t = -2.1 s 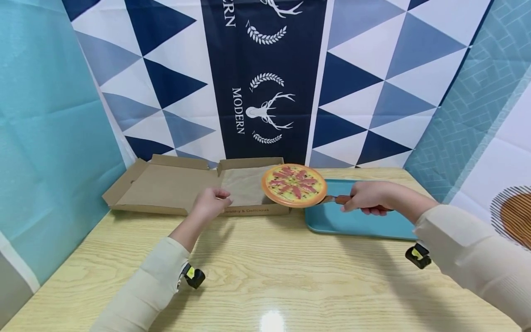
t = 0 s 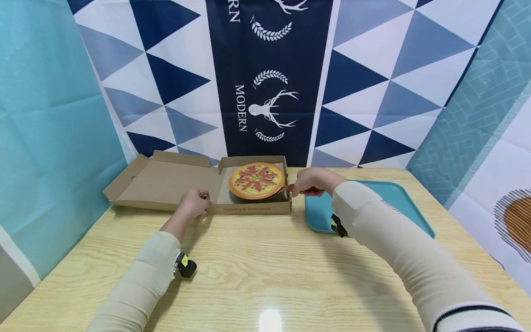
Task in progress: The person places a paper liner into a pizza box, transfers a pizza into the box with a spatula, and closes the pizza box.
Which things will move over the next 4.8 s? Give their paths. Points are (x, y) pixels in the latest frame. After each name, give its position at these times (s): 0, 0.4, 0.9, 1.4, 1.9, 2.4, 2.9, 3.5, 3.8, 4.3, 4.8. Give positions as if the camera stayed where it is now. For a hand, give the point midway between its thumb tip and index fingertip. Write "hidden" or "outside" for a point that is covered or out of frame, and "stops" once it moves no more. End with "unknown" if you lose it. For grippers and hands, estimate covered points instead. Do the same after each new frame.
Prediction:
metal spatula with wooden handle: (288, 188) (285, 189) (284, 190) (283, 186) (282, 182) (281, 177) (277, 177) (277, 180) (279, 182) (284, 185) (289, 185)
right hand: (306, 196) (301, 196) (299, 196) (297, 190) (295, 182) (294, 178) (289, 178) (296, 177) (300, 177) (308, 178) (312, 174)

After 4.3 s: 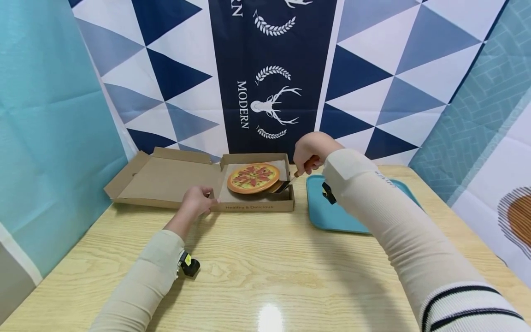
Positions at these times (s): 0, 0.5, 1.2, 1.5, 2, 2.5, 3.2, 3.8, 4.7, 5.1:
metal spatula with wooden handle: (287, 183) (292, 183) (298, 183) (303, 183) (317, 183) (332, 188) (348, 194) (381, 202) (406, 213) (410, 215)
right hand: (311, 176) (316, 172) (323, 167) (328, 163) (347, 166) (369, 184) (386, 202) (416, 215) (446, 226) (451, 229)

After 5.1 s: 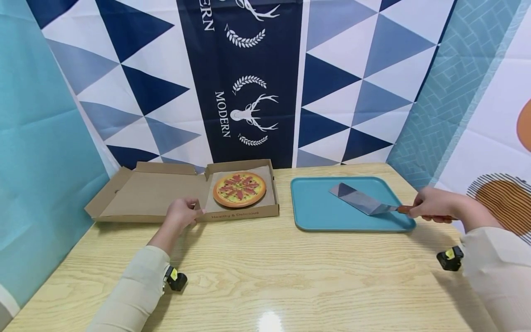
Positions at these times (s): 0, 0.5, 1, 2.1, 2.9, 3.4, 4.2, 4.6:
left hand: (208, 205) (208, 206) (209, 205) (205, 205) (188, 220) (163, 220) (143, 210) (140, 208)
right hand: (423, 219) (421, 224) (410, 210) (347, 201) (305, 196) (290, 191) (285, 193) (285, 194)

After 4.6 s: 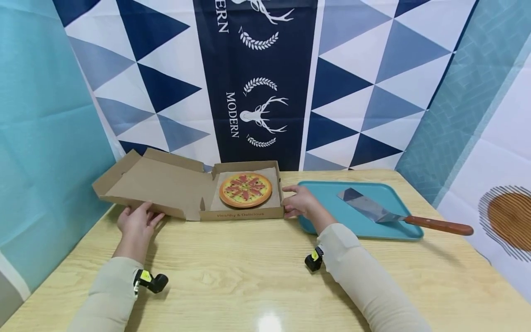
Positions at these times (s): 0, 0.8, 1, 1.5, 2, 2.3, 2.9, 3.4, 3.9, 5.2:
round toy pizza: (246, 190) (244, 196) (244, 199) (243, 204) (243, 205) (243, 205) (243, 205) (243, 205) (243, 207) (240, 216)
cardboard pizza box: (201, 188) (200, 190) (201, 190) (206, 191) (209, 190) (209, 190) (208, 190) (210, 190) (212, 191) (219, 193)
left hand: (148, 203) (146, 195) (147, 193) (155, 190) (160, 188) (162, 188) (162, 188) (164, 187) (165, 185) (175, 176)
right hand: (291, 196) (289, 206) (287, 211) (282, 222) (282, 224) (290, 206) (292, 180) (293, 182) (294, 188) (297, 212)

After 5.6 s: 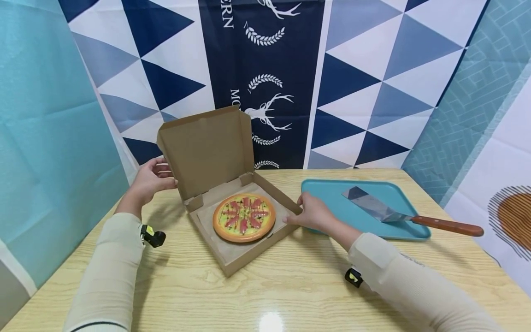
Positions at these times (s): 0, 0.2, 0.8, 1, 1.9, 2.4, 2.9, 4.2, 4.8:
cardboard pizza box: (226, 193) (228, 193) (234, 194) (237, 194) (243, 196) stops
left hand: (183, 172) (185, 169) (194, 166) (198, 165) (213, 165) (213, 164) (205, 157) (204, 147) (207, 155)
right hand: (300, 213) (300, 216) (300, 227) (300, 232) (296, 245) (302, 171) (297, 153) (290, 137) (289, 142)

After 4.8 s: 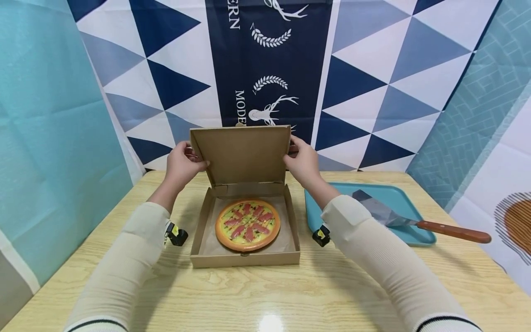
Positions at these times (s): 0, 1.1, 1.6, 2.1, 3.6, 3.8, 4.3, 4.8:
round toy pizza: (247, 225) (247, 225) (248, 222) (251, 215) stops
cardboard pizza box: (246, 197) (245, 201) (246, 199) (249, 197) (249, 208) stops
left hand: (211, 156) (201, 143) (207, 148) (211, 152) (215, 180) (216, 186) (219, 197) (224, 207)
right hand: (294, 144) (299, 142) (298, 143) (299, 147) (300, 174) (300, 180) (299, 193) (300, 205)

